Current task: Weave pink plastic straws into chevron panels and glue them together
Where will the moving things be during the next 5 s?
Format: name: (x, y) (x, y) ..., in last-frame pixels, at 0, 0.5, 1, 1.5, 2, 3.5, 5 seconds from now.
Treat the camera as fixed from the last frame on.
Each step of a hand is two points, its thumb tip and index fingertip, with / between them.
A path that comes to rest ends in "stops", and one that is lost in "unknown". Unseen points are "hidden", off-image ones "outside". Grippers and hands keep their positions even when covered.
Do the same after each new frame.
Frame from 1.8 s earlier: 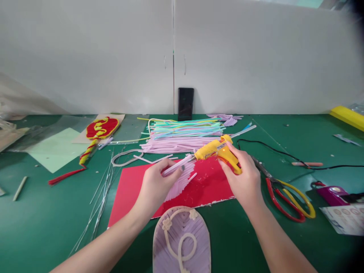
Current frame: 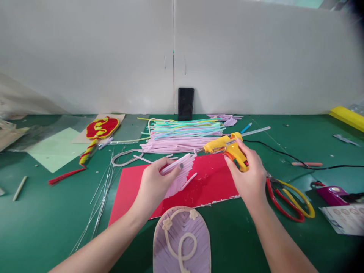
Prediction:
yellow hot glue gun: (229, 146) (223, 148) (222, 148) (223, 148) (225, 148) (219, 159) (219, 159)
pink woven chevron panel: (180, 174) (180, 175) (182, 175) (182, 176) (181, 175) (191, 193) (189, 192)
left hand: (180, 167)/(178, 172) (180, 167)/(178, 173) (182, 168)/(178, 174) (181, 168)/(177, 175) (181, 167)/(177, 173) (198, 180)/(188, 187) (193, 179)/(192, 184)
right hand: (230, 158)/(238, 142) (226, 160)/(231, 143) (227, 160)/(230, 144) (228, 160)/(230, 144) (229, 159)/(233, 143) (216, 177)/(211, 164) (209, 175)/(211, 178)

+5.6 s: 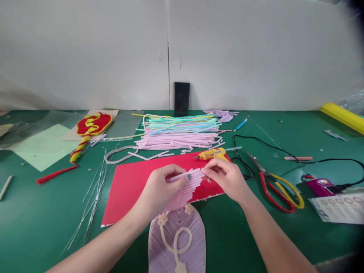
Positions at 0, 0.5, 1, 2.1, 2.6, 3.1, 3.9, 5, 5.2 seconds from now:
yellow hot glue gun: (214, 154) (214, 154) (214, 154) (214, 154) (214, 154) (214, 154) (214, 154) (225, 150) (226, 155)
pink woven chevron panel: (184, 189) (184, 188) (183, 187) (185, 187) (185, 187) (185, 189) (185, 189) (174, 175) (173, 175)
left hand: (187, 176)/(188, 181) (186, 176)/(187, 180) (186, 175)/(186, 180) (187, 176)/(188, 179) (187, 176)/(188, 180) (188, 178)/(189, 182) (187, 178)/(189, 182) (177, 164)/(174, 166) (177, 164)/(175, 166)
right hand: (203, 171)/(206, 174) (203, 171)/(206, 174) (203, 173)/(205, 175) (204, 171)/(203, 175) (203, 173)/(206, 179) (203, 172)/(205, 177) (203, 172)/(205, 177) (228, 156)/(231, 159) (230, 157)/(235, 160)

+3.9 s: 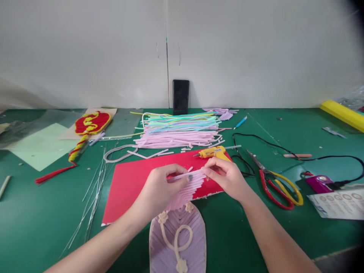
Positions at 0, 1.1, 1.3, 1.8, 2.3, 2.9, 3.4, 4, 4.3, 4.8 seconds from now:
yellow hot glue gun: (214, 152) (225, 148) (226, 152) (228, 157) stops
pink woven chevron panel: (185, 187) (174, 173) (173, 173) (170, 164) (164, 163) (176, 174) (167, 164) (174, 163) (172, 166) (171, 168)
V-shaped pink straw: hidden (182, 175) (182, 175) (182, 175) (174, 192) (211, 183) (185, 192) (181, 185) stops
left hand: (187, 177)/(189, 180) (177, 162)/(174, 164) (176, 162)/(175, 164) (166, 153)/(167, 154) (157, 159)/(149, 153) (169, 169)/(161, 166) (158, 162)/(157, 159) (170, 169)/(170, 160) (180, 175)/(180, 174) (183, 179)/(182, 174)
right hand: (203, 170)/(205, 175) (228, 154)/(230, 157) (230, 155)/(234, 158) (190, 167)/(187, 164) (184, 184)/(180, 190) (217, 179)/(216, 184) (192, 184)/(190, 192) (192, 166)/(193, 169) (190, 169)/(192, 171) (188, 172)/(188, 174)

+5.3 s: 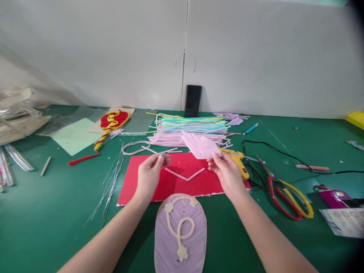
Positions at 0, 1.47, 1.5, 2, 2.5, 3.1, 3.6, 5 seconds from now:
pink woven chevron panel: (201, 146) (203, 145) (203, 145) (201, 146) (183, 163) (180, 165) (177, 166) (178, 168)
left hand: (164, 156)/(168, 159) (157, 156)/(151, 147) (157, 156)/(153, 148) (163, 157)/(158, 143) (190, 174)/(192, 175) (188, 173)/(188, 173) (188, 174)/(188, 176) (190, 176)/(190, 181)
right hand: (214, 155)/(214, 156) (216, 155)/(215, 156) (216, 155)/(215, 156) (214, 156)/(213, 156) (200, 167)/(198, 170) (199, 166)/(199, 173) (197, 168)/(197, 173) (196, 169)/(198, 173)

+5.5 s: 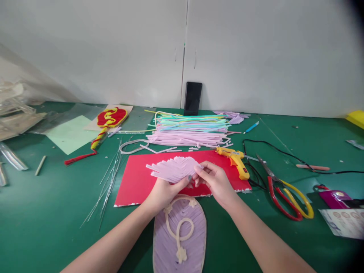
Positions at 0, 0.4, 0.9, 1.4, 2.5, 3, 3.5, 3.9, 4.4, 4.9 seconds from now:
pink woven chevron panel: (177, 168) (176, 169) (173, 170) (172, 171) (172, 171) (180, 169) (175, 155) (171, 153) stops
V-shaped pink straw: hidden hidden hidden hidden hidden hidden (187, 180) (189, 182) (190, 175) (203, 168)
left hand: (189, 177)/(190, 178) (190, 178)/(192, 180) (189, 176)/(191, 179) (189, 178)/(190, 182) (189, 179)/(190, 188) (187, 178)/(190, 172) (166, 157)/(171, 155) (161, 154)/(165, 152) (160, 154)/(165, 153) (163, 155)/(167, 154)
right hand: (197, 168)/(197, 173) (196, 169)/(197, 174) (195, 170)/(195, 175) (193, 172)/(195, 177) (193, 172)/(194, 176) (200, 166)/(201, 172) (199, 168)/(199, 168) (193, 180)/(191, 184) (195, 175)/(192, 177) (201, 167)/(201, 168)

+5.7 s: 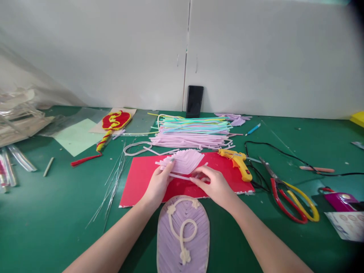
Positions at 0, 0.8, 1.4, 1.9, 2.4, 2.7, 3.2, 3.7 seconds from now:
pink woven chevron panel: (185, 162) (185, 163) (181, 159) (190, 164) (188, 175) stops
V-shaped pink straw: (189, 178) (195, 178) (193, 170) (199, 177) (202, 186) (202, 186) stops
left hand: (175, 161)/(178, 160) (187, 171)/(186, 165) (184, 168)/(182, 162) (188, 172)/(190, 164) (184, 168)/(183, 170) (183, 168)/(181, 172) (185, 168)/(184, 171) (183, 168)/(182, 173)
right hand: (193, 179)/(192, 177) (198, 173)/(196, 173) (199, 166)/(199, 166) (202, 166)/(201, 164) (199, 173)/(198, 172) (197, 173)/(196, 172) (196, 174)/(196, 174) (196, 174)/(194, 172)

